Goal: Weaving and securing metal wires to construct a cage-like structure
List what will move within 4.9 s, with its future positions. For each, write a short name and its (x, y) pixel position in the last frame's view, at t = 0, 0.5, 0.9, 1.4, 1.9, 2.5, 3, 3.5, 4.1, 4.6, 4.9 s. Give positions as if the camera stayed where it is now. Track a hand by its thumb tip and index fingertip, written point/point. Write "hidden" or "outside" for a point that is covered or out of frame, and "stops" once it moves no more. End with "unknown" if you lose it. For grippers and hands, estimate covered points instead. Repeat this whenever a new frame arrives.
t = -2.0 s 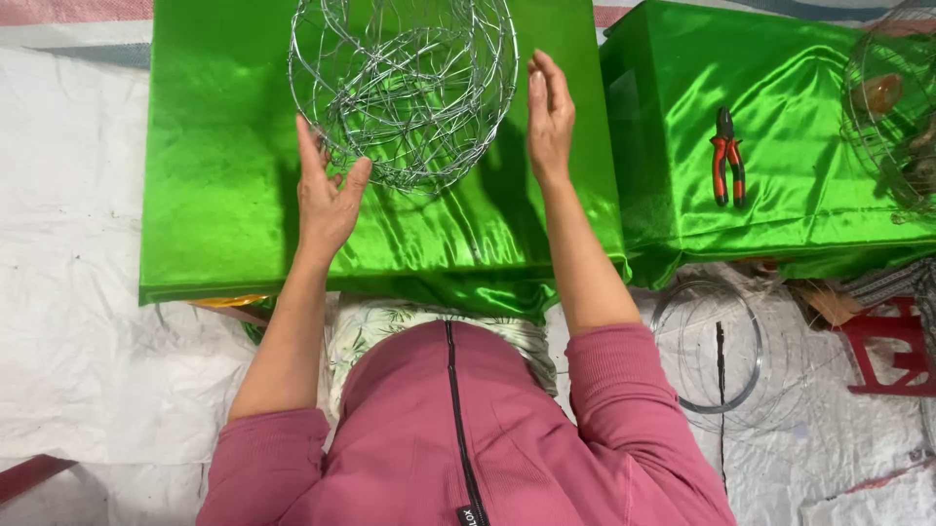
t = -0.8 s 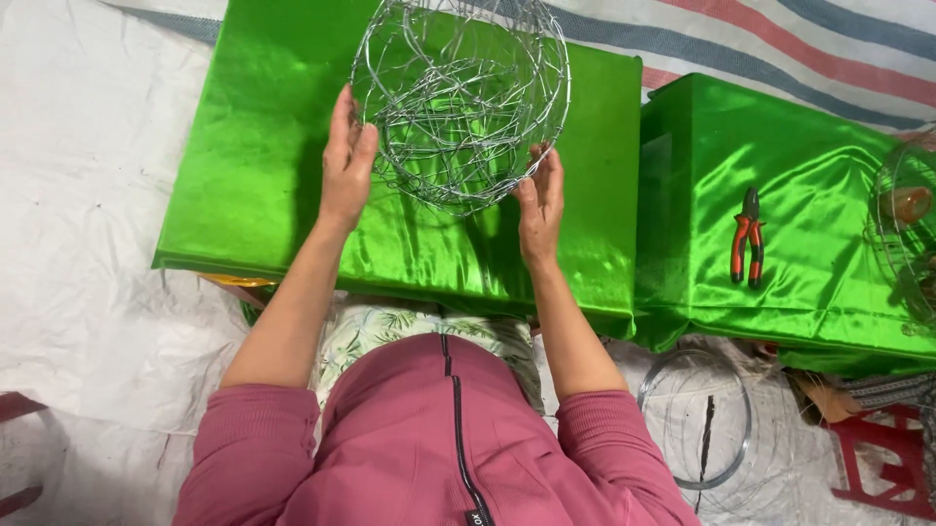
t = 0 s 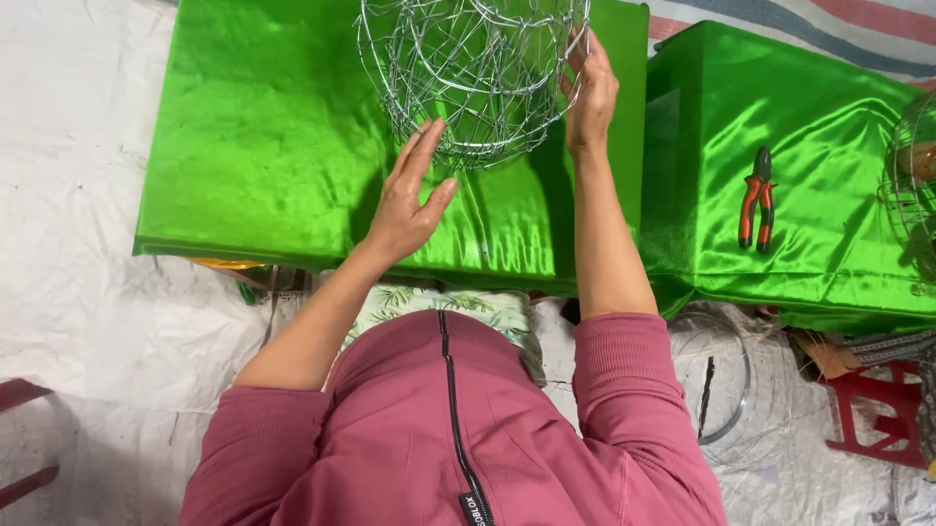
silver wire cage frame: (474, 56) (474, 54) (483, 59) (480, 71) (486, 71) (483, 72) stops
left hand: (454, 182)/(437, 123) (341, 57)/(314, 20) (439, 145)/(422, 94) (499, 202)/(480, 137) (457, 140)/(455, 140) (467, 111)/(468, 133) (476, 112)/(473, 133) (476, 132)/(472, 127) (480, 116)/(457, 120) (467, 100)/(445, 118) (435, 94)/(443, 119)
right hand: (589, 59)/(583, 28) (570, 120)/(573, 102) (594, 83)/(589, 60) (590, 42)/(579, 34) (601, 99)/(597, 85) (499, 116)/(497, 111) (491, 124)/(503, 123) (505, 132)/(503, 109) (506, 129)/(499, 113) (495, 85)/(501, 71) (500, 77)/(506, 85)

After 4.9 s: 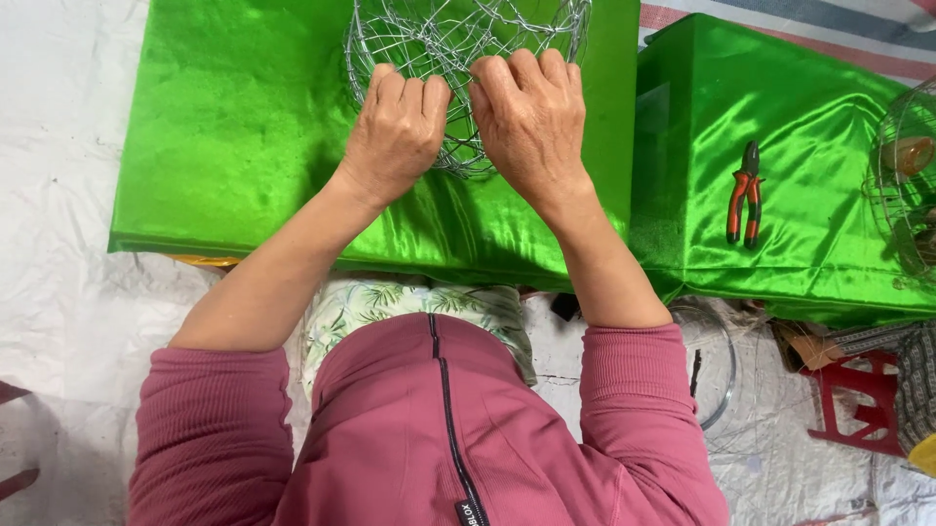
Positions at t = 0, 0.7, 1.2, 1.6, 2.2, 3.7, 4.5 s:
silver wire cage frame: (464, 58) (466, 65) (472, 61) (474, 63) (468, 82) (475, 61) (468, 74)
left hand: (416, 88)/(425, 114) (379, 76)/(360, 40) (368, 64)/(369, 28) (453, 191)/(414, 108) (439, 184)/(440, 153) (485, 101)/(488, 99) (336, 50)/(318, 10)
right hand: (483, 71)/(490, 79) (557, 118)/(578, 88) (551, 130)/(579, 95) (592, 76)/(613, 31) (590, 51)/(584, 17) (516, 89)/(517, 88) (599, 105)/(625, 71)

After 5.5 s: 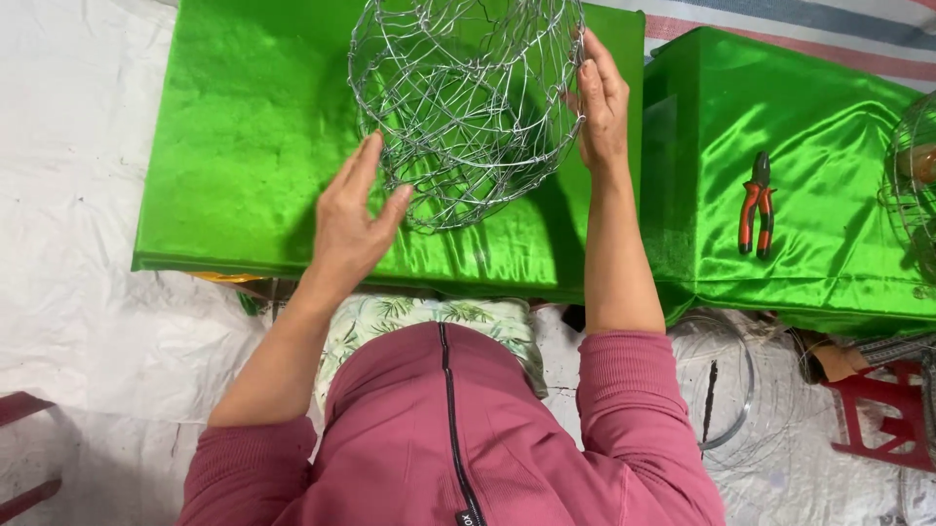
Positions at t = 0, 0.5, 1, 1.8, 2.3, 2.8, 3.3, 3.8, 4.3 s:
left hand: (410, 189)/(375, 134) (431, 124)/(424, 112) (438, 120)/(421, 126) (422, 102)/(405, 117) (419, 100)/(406, 110) (441, 129)/(413, 121) (472, 149)/(443, 143) (505, 112)/(504, 114) (474, 138)/(472, 112)
right hand: (585, 66)/(585, 30) (544, 112)/(543, 101) (478, 122)/(482, 124) (506, 125)/(508, 123) (508, 122)/(514, 129) (512, 143)/(518, 126) (527, 158)/(528, 151) (524, 128)/(526, 112) (557, 134)/(558, 126)

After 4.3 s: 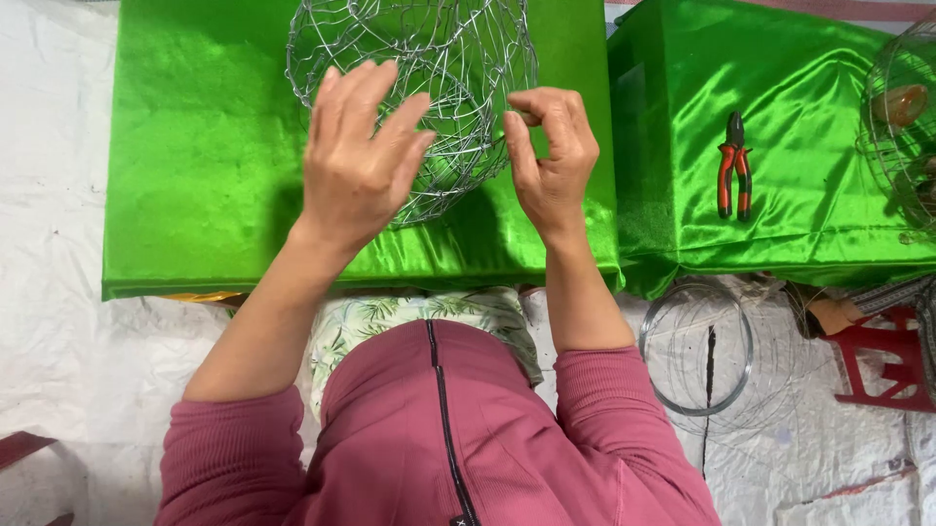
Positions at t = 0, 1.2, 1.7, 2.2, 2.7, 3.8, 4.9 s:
silver wire cage frame: (414, 85) (408, 98) (406, 105) (400, 90) (401, 75) (391, 72) (398, 76)
left hand: (430, 125)/(423, 98) (380, 159)/(354, 109) (378, 158)/(351, 108) (336, 142)/(303, 90) (306, 130)/(316, 107) (335, 124)/(324, 104) (366, 98)/(314, 62)
right hand: (512, 112)/(512, 104) (506, 154)/(500, 138) (504, 164)/(502, 125) (436, 122)/(435, 98) (387, 126)/(408, 107) (443, 82)/(465, 95) (437, 82)/(460, 96)

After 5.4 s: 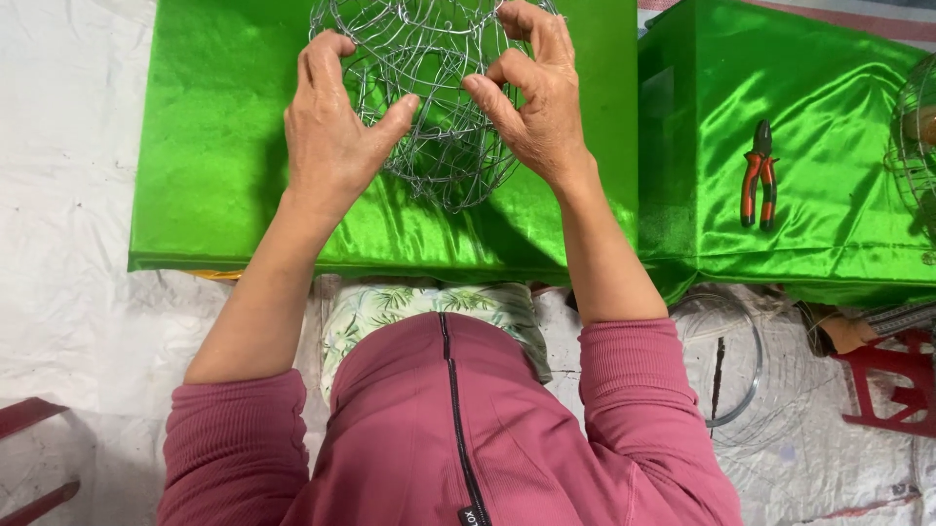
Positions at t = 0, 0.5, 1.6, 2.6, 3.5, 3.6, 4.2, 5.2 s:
silver wire cage frame: (436, 70) (437, 64) (447, 63) (435, 16) (439, 21) (437, 25) (412, 16) (427, 62)
left hand: (408, 101)/(351, 54) (466, 103)/outside (455, 108)/(412, 16) (437, 50)/outside outside outside outside (332, 75)/(296, 33)
right hand: (468, 76)/(492, 91) (482, 78)/(491, 94) (472, 93)/(488, 108) (472, 6)/outside (395, 22)/outside (390, 25)/outside (418, 29)/outside (548, 107)/(563, 58)

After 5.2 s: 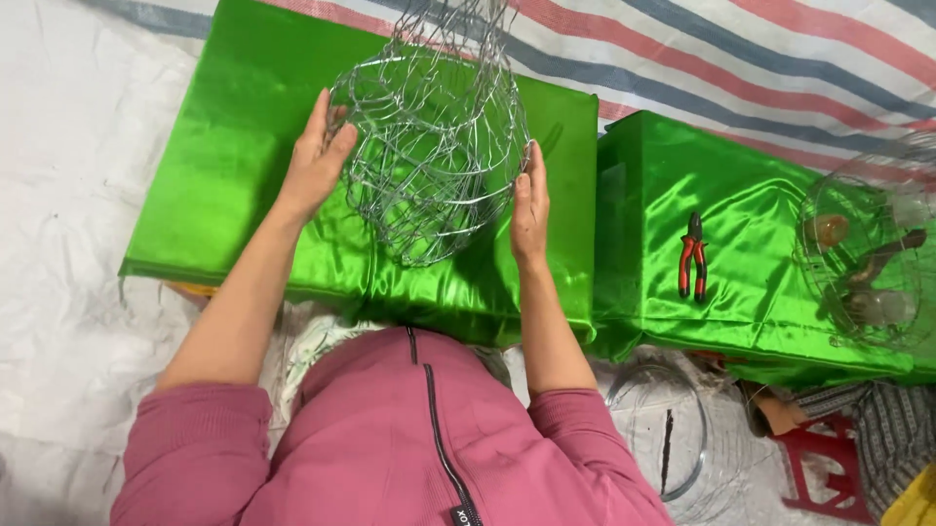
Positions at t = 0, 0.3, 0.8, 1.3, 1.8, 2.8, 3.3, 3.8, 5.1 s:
silver wire cage frame: (431, 131) (418, 131) (435, 121) (443, 126) (444, 126) (448, 119) (436, 121) stops
left hand: (354, 131)/(327, 96) (348, 148)/(322, 107) (403, 242)/(375, 178) (412, 247)/(395, 186) (357, 137)/(345, 108) (431, 185)/(429, 173) (448, 157)/(442, 168) (454, 152)/(436, 160) (444, 144)/(474, 91)
right hand: (524, 177)/(539, 144) (529, 165)/(530, 122) (538, 102)/(515, 68) (556, 65)/(535, 55) (533, 175)/(541, 150) (497, 125)/(499, 108) (481, 125)/(479, 113) (481, 121)/(477, 112) (490, 124)/(479, 122)

